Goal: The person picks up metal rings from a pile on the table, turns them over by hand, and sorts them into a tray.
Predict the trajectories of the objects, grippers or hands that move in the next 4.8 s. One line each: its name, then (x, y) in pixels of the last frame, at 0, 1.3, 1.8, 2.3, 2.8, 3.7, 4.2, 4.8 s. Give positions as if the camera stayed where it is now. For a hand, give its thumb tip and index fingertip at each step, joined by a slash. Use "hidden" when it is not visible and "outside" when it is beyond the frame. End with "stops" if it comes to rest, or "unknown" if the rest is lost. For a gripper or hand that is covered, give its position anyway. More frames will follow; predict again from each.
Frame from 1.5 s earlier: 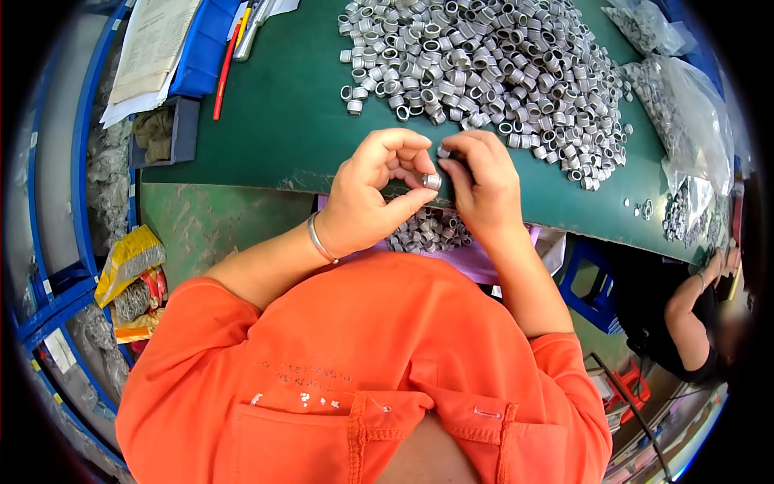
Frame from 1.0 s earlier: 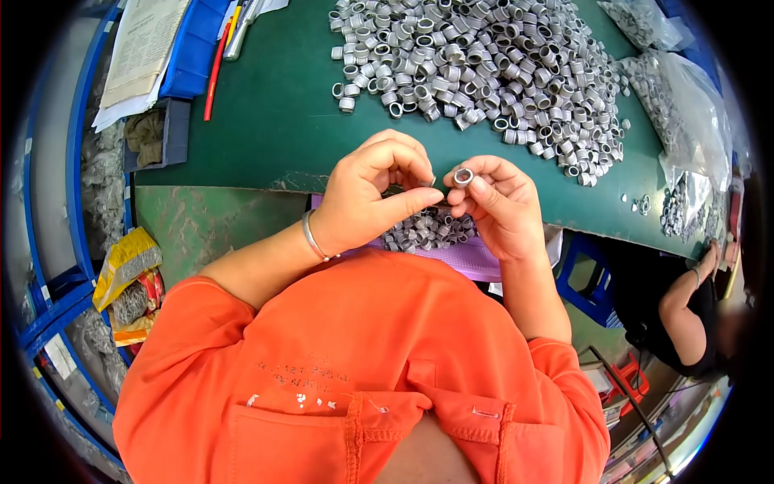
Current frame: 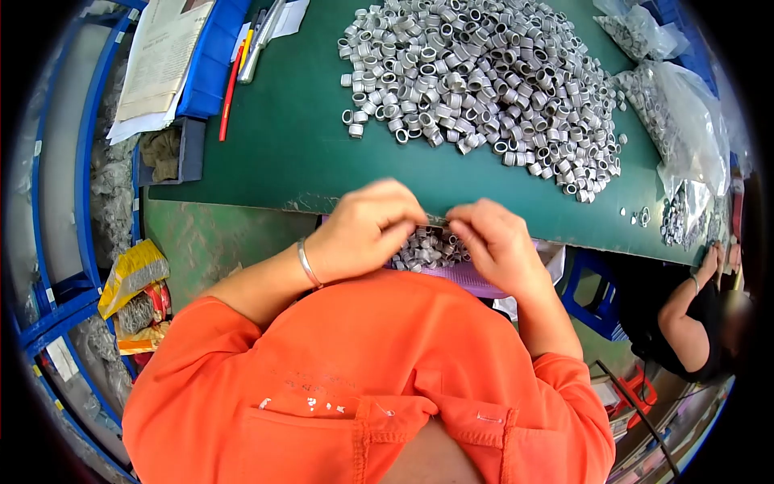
silver metal ring: hidden (461, 169) (459, 170) (450, 203) (453, 209) (399, 40) hidden hidden
silver metal ring: hidden (469, 154) (469, 154) (469, 154) (469, 154) (447, 178) (469, 177) (456, 191)
left hand: (402, 217)/(416, 217) (458, 216)/(460, 192) (445, 206)/(453, 191) (443, 197)/(449, 183) (438, 202)/(445, 198) (379, 38)/(388, 33) outside (446, 199)/(446, 177)
right hand: (459, 225)/(454, 217) (473, 213)/(472, 189) (476, 177)/(465, 165) (448, 210)/(460, 197) (452, 219)/(458, 204) (454, 189)/(459, 178) (473, 187)/(468, 168) (462, 203)/(474, 190)

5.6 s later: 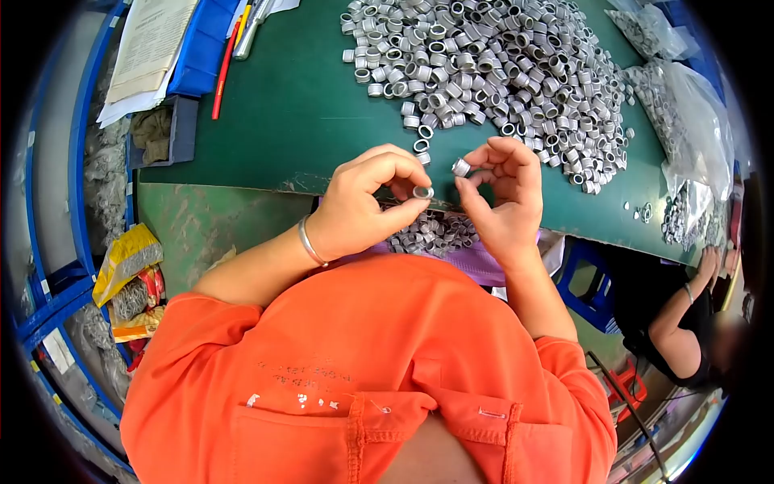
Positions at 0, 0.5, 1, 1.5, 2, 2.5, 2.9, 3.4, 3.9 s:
silver metal ring: (422, 192) (417, 198) (419, 186) (402, 202) outside hidden hidden hidden hidden
silver metal ring: (461, 168) (461, 177) (433, 195) hidden hidden hidden hidden hidden hidden
silver metal ring: hidden hidden hidden hidden hidden hidden (461, 170) (461, 179) (461, 193)
left hand: (419, 199)/(423, 184) (413, 209)/(408, 187) (412, 201)/(418, 175) (404, 211)/(410, 180) outside (391, 59)/(384, 30) (429, 156)/(433, 115) (444, 192)/(447, 173) (447, 191)/(453, 185)
right hand: (459, 180)/(491, 137) (462, 193)/(498, 140) (437, 204)/(435, 186) (417, 207)/(419, 199) (427, 164)/(426, 144) (423, 162)/(421, 132) (487, 162)/(491, 147) (462, 193)/(471, 175) (464, 203)/(494, 178)

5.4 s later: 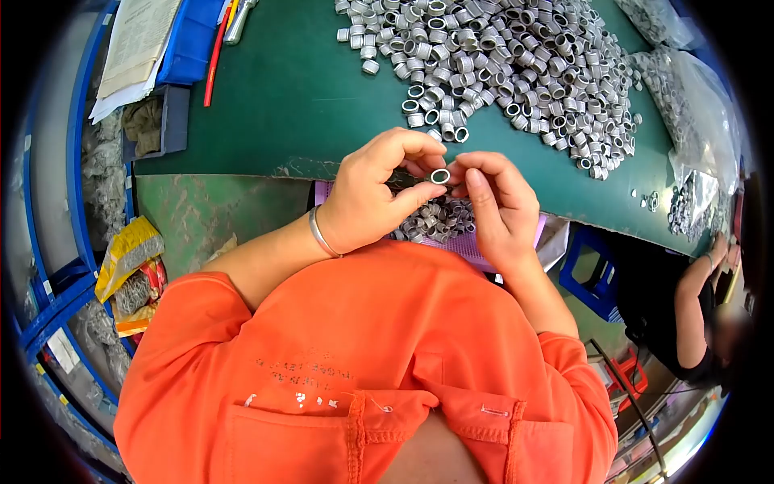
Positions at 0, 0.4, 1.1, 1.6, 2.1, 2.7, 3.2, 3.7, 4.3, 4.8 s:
silver metal ring: (440, 177) (428, 211) hidden hidden hidden hidden hidden hidden hidden hidden
silver metal ring: (434, 136) (434, 136) (457, 169) hidden hidden hidden hidden hidden hidden hidden
silver metal ring: hidden hidden (459, 136) (458, 136) (447, 177) hidden hidden hidden hidden hidden
silver metal ring: hidden hidden hidden (435, 137) (435, 137) (440, 159) (428, 169) hidden hidden hidden
silver metal ring: hidden hidden hidden hidden hidden hidden hidden (472, 149) (468, 187) hidden
silver metal ring: hidden hidden hidden hidden hidden hidden hidden (485, 150) (478, 153) (470, 166)
left hand: (438, 188)/(437, 151) (422, 220)/(428, 201) (448, 181)/(448, 156) (425, 194)/(426, 178) (445, 178)/(441, 166) (433, 169)/(430, 156) (418, 178)/(423, 173) (435, 177)/(446, 168) (461, 194)/(465, 179) (450, 186)/(447, 172)
right hand: (461, 179)/(460, 165) (450, 211)/(451, 202) (470, 178)/(488, 142) (468, 149)/(475, 136) (462, 185)/(467, 179) (448, 172)/(452, 157) (455, 154)/(440, 129) (483, 157)/(494, 138) (481, 197)/(488, 196) (462, 183)/(474, 162)

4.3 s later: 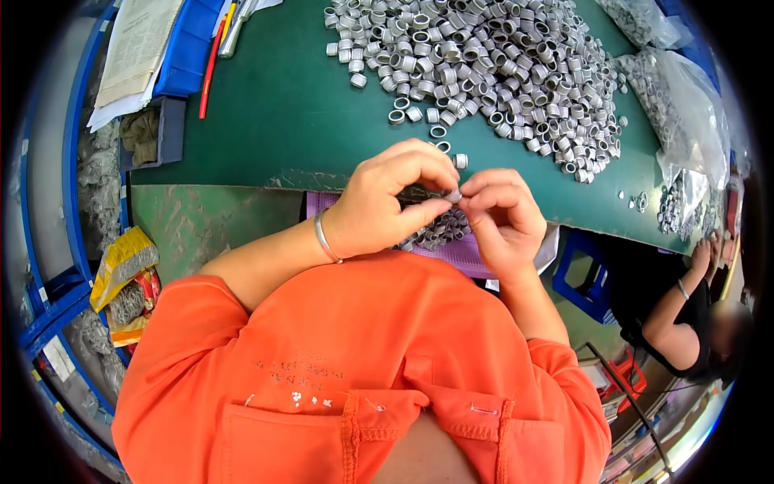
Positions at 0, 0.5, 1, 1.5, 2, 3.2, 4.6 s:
silver metal ring: (461, 161) (455, 174) (443, 212) hidden hidden hidden hidden
silver metal ring: (443, 148) (443, 148) (443, 148) (445, 163) (406, 215) hidden hidden
silver metal ring: (438, 132) (438, 132) (438, 132) (438, 132) (438, 132) (428, 134) (428, 183)
left hand: (445, 201)/(448, 187) (434, 194)/(432, 180) (423, 208)/(430, 204) (422, 179)/(422, 159) (402, 216)/(401, 215) (399, 215)/(408, 196) (427, 196)/(422, 172)
right hand: (465, 204)/(472, 202) (447, 190)/(459, 170) (457, 215)/(467, 211) (446, 176)/(470, 141) (438, 165)/(442, 145) (440, 152)/(442, 136) (441, 175)/(430, 182)

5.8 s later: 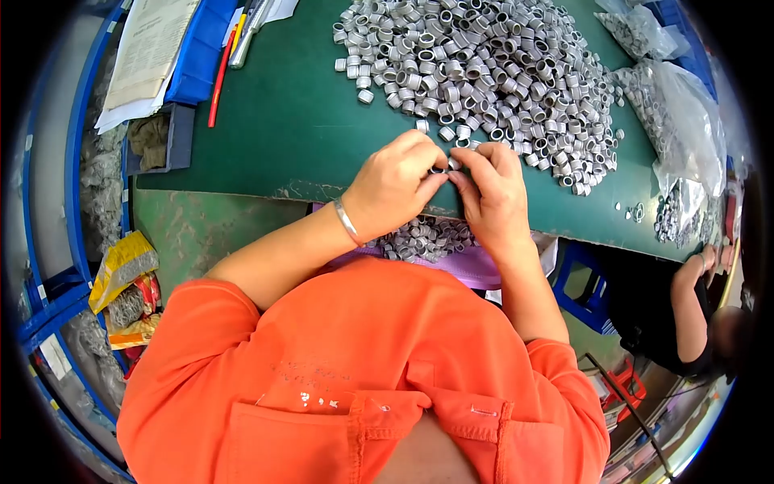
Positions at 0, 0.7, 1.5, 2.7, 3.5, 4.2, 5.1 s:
silver metal ring: (455, 162) (466, 185) hidden hidden hidden hidden hidden
silver metal ring: hidden hidden hidden (436, 165) (413, 157) (420, 155) (411, 164)
silver metal ring: hidden hidden hidden (464, 149) (462, 171) (470, 170) (470, 159)
left hand: (438, 172)/(445, 158) (425, 172)/(439, 168) (413, 199)/(428, 200) (425, 169)/(429, 148) (414, 162)/(436, 151) (420, 161)/(436, 144) (402, 142)/(418, 148)
right hand: (461, 172)/(460, 152) (463, 198)/(467, 167) (486, 184)/(476, 175) (471, 176)/(469, 160) (461, 185)/(472, 167) (474, 180)/(480, 158) (464, 173)/(474, 151)

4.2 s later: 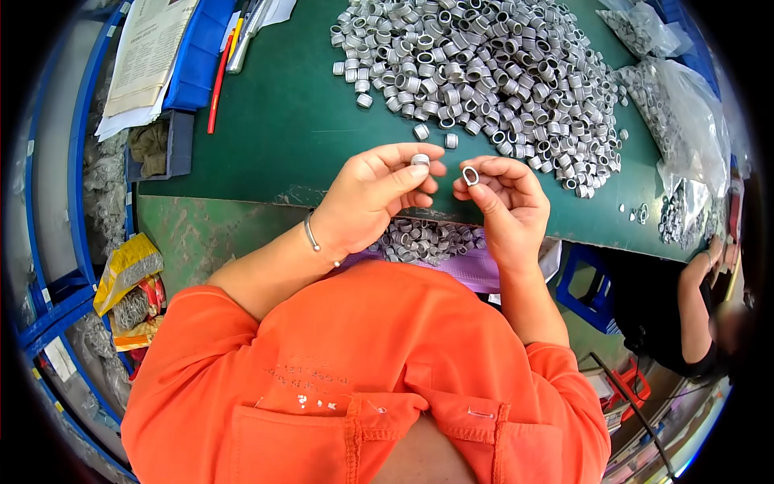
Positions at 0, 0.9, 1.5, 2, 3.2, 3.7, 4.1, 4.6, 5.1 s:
silver metal ring: (420, 161) (411, 170) (425, 160) outside hidden hidden hidden hidden hidden
silver metal ring: (451, 140) (451, 140) (451, 140) hidden (470, 177) (451, 190) (441, 193) (404, 172) (408, 174)
silver metal ring: (421, 132) (421, 132) (421, 132) (421, 132) (421, 132) (421, 132) (421, 132) (416, 132) (452, 186)
left hand: (419, 167)/(436, 149) (401, 148)/(417, 153) (417, 162)/(424, 153) outside (426, 191)/(431, 179) (440, 199)/(440, 186) (431, 197)/(432, 182) (398, 183)/(401, 163) (405, 183)/(407, 162)
right hand: (475, 186)/(481, 163) (465, 178)/(475, 156) (468, 168)/(462, 153) (452, 158)/(453, 147) (481, 185)/(474, 165) (460, 198)/(474, 167) (453, 197)/(457, 174) (428, 152)/(422, 128) (453, 181)/(446, 168)

